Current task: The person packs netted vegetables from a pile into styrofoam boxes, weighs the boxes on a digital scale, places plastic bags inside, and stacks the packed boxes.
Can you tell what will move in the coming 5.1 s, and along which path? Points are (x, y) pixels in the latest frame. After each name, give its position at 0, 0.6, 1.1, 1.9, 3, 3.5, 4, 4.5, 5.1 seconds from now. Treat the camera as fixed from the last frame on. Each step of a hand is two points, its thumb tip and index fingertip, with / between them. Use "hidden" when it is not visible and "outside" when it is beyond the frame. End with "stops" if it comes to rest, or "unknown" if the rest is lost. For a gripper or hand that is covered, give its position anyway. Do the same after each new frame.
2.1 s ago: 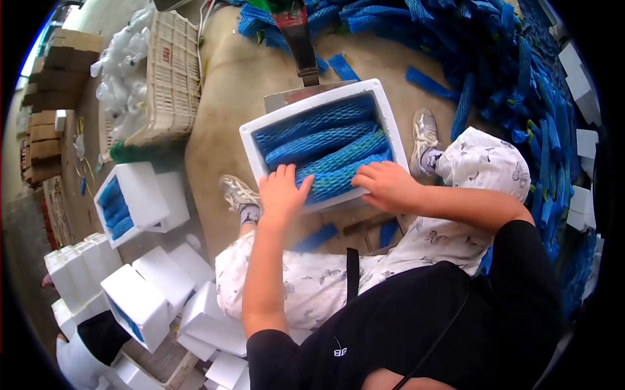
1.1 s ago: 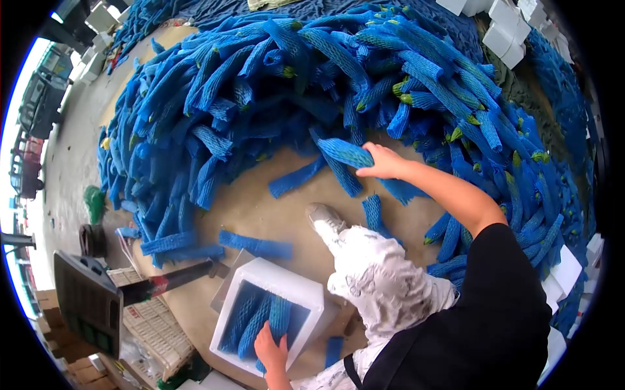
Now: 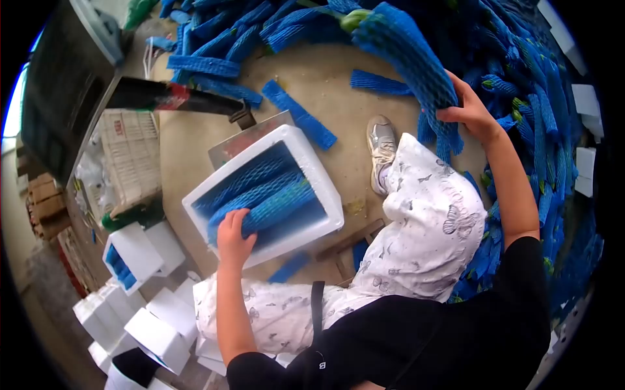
white styrofoam box packed with netted vegetables: (262, 198) (262, 198) (262, 198) (255, 203) (109, 278) (110, 273) stops
white styrofoam box: (220, 342) (220, 342) (220, 342) (220, 342) (220, 342) (229, 347) (150, 317) (275, 201) (296, 207)
green gourd in blue foam net: (415, 70) (253, 249) (258, 245) (267, 241) (104, 304) hidden hidden hidden hidden
left hand: (254, 233)/(247, 212) (207, 246)/(193, 234) (203, 267)/(188, 260) (241, 238)/(208, 225) (99, 282)/(94, 280) (216, 329)/(209, 342) (220, 343)/(207, 343) (117, 213)/(112, 211) (113, 157)/(111, 168)
right hand: (438, 119)/(417, 83) (292, 256)/(270, 249) (294, 287)/(301, 276) (288, 199)/(283, 186) (120, 295)/(118, 282) (287, 232)/(275, 222) (223, 355)/(197, 290) (326, 208)/(331, 173) (327, 206)/(337, 181)

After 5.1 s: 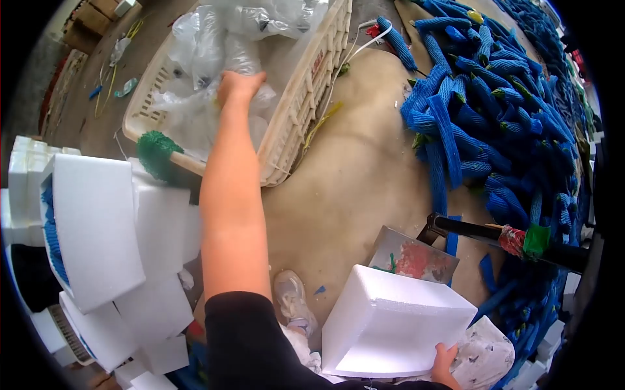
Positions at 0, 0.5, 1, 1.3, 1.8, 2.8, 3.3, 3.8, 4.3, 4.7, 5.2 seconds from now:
white styrofoam box: (395, 324) (388, 322) (386, 318) (373, 318) (390, 318) (409, 325) stops
ice bottle in a clear plastic bag: (240, 60) (285, 300) (400, 331) (402, 336) hidden hidden hidden hidden (396, 346) stops
green gourd in blue foam net: hidden hidden hidden hidden hidden outside (410, 348) (423, 357) (414, 313) (409, 303) (409, 303)
green gourd in blue foam net: hidden hidden hidden hidden (540, 221) (505, 383) (455, 333) (455, 328) (487, 343) (414, 341) (401, 318)
left hand: (262, 78)/(230, 79) (309, 359)/(272, 297) (382, 348)/(394, 323) (390, 346)/(406, 326) (385, 342)/(400, 319) (373, 328)/(386, 308) (375, 339)/(383, 321) (399, 344)/(405, 326) (371, 310)/(386, 298) (391, 333)/(392, 325) (379, 331)/(382, 324)
right hand: (439, 346)/(450, 332) (440, 342)/(448, 332) (443, 334)/(454, 320) (534, 255)/(546, 249) (545, 222)/(551, 220) outside (425, 362)/(436, 351) (434, 355)/(437, 346) (459, 369)/(467, 368) (422, 349)/(424, 335) (405, 323)/(405, 318)

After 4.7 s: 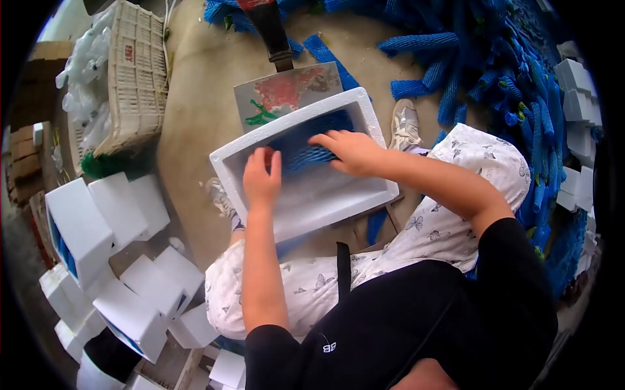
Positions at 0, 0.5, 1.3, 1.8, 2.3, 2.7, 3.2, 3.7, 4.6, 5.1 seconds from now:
green gourd in blue foam net: (308, 154) (302, 146) (289, 147) (289, 140) stops
green gourd in blue foam net: (418, 43) (418, 43) (403, 57) (287, 163) (300, 154) (301, 154) (301, 154) (303, 151) (308, 152) (309, 151)
left hand: (279, 161)/(271, 152) (292, 172)/(288, 164) (306, 164)/(304, 157) (309, 196)/(305, 178) (272, 178)/(269, 170) (272, 173)/(271, 176) (274, 175)/(275, 175) (281, 173)/(281, 173) (316, 158)/(321, 146) (307, 161)/(303, 147)
right hand: (338, 161)/(315, 142) (320, 151)/(318, 147) (415, 73)/(417, 60) (308, 167)/(294, 151) (341, 143)/(329, 133) (345, 134)/(340, 130) (343, 138)/(342, 139) (345, 141)/(345, 142) (344, 170)/(342, 164) (344, 172)/(344, 169)

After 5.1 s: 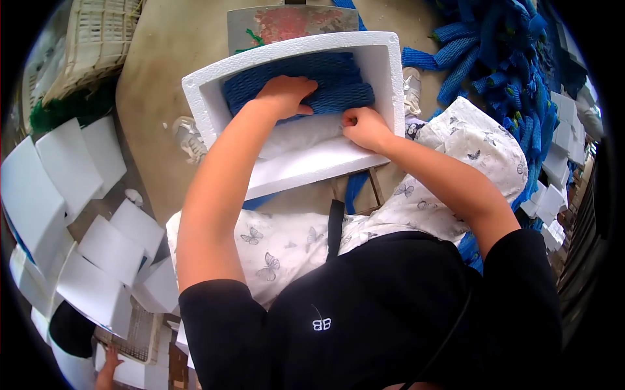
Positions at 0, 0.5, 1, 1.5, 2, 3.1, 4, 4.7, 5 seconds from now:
white styrofoam box: (295, 112) (295, 112) (295, 112) (295, 112) (292, 112) (311, 117) (311, 117) (315, 100) (306, 110)
green gourd in blue foam net: (312, 100) (317, 99) (298, 104) (292, 97) (280, 94) (298, 114) (298, 114) hidden hidden
pair of gourds in blue foam nets: hidden hidden hidden (512, 74) (462, 51) (429, 33) (293, 77) (269, 106) (248, 119)
green gourd in blue foam net: hidden hidden hidden (464, 33) (464, 33) hidden hidden (461, 32) (451, 51)
left hand: (308, 111)/(306, 94) (300, 109)/(307, 99) (302, 108)/(308, 102) (338, 121)/(339, 99) (336, 125)/(336, 100) (424, 132)/(389, 92) (308, 91)/(307, 90) (320, 107)/(324, 80) (314, 110)/(312, 81)
right hand: (349, 131)/(348, 127) (353, 102)/(350, 103) (340, 115)/(339, 113) (418, 89)/(411, 84) (445, 52)/(469, 66) (492, 97)/(431, 5) (350, 75)/(341, 67) (451, 26)/(461, 34) (444, 71)/(449, 64)

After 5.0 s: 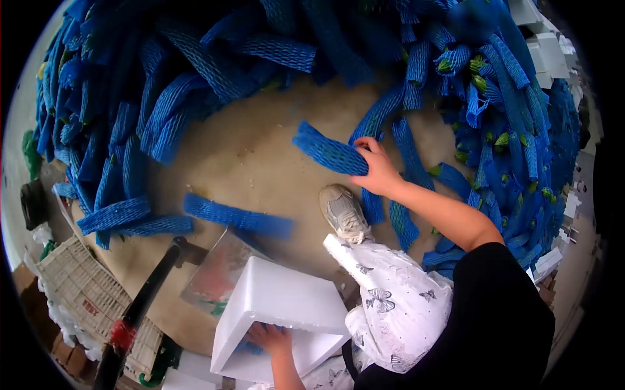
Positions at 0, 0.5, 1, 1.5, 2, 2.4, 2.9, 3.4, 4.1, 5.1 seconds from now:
pair of gourds in blue foam nets: (256, 341) (252, 340) (249, 338) (254, 337) (252, 315) (240, 301) stops
green gourd in blue foam net: (332, 153) (361, 136) (331, 131) (311, 165) (389, 166) (280, 388) outside (262, 373) (268, 377) (288, 361)
green gourd in blue foam net: (376, 117) (376, 127) (328, 146) (312, 139) (322, 134) (287, 385) (276, 353) (282, 357) (280, 340) (274, 346)
left hand: (283, 319)/(262, 312) (281, 318)/(261, 311) (280, 319)/(265, 314) (280, 319)/(263, 313) (284, 323)/(266, 311) outside/(241, 389) (272, 368)/(258, 362) (282, 369)/(267, 368) (271, 348)/(262, 347) (306, 345)/(286, 331)
right hand: (351, 168)/(351, 145) (387, 146)/(360, 107) (351, 149)/(336, 123) (350, 159)/(324, 121) (388, 214)/(369, 162) (312, 367)/(267, 371) (309, 384)/(275, 369) (311, 372)/(281, 342) (307, 372)/(280, 358) (333, 356)/(323, 355)

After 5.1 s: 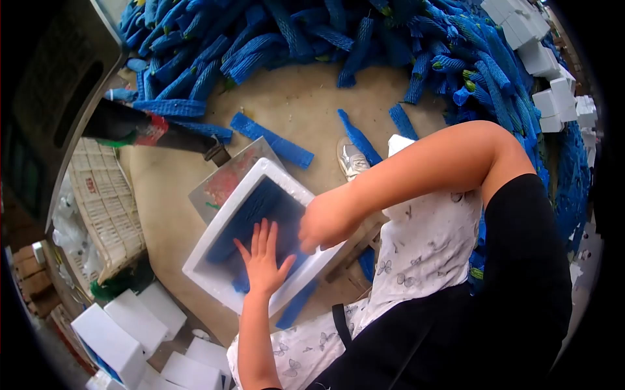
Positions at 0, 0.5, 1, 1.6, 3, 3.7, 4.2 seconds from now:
white styrofoam box: (262, 237) (273, 238) (274, 236) (263, 238) (257, 246) (268, 237) (269, 236)
green gourd in blue foam net: (273, 255) (269, 263) (266, 262) (287, 253) (280, 266) stops
pair of gourds in blue foam nets: (356, 51) (362, 38) (363, 36) (339, 90) (239, 241) (263, 230) (266, 230)
green gourd in blue foam net: (288, 29) (288, 29) (288, 29) hidden hidden (280, 11) (302, 23)
left hand: (295, 258)/(282, 228) (300, 260)/(286, 240) (301, 258)/(283, 233) (300, 236)/(287, 215) (226, 257)/(214, 252) (271, 254)/(262, 232) (269, 251)/(258, 226)
right hand: (326, 239)/(314, 241) (349, 56)/(363, 54) (363, 57)/(369, 43) (367, 144)/(350, 114) (271, 212)/(267, 209) (280, 44)/(296, 33) (318, 58)/(323, 42)

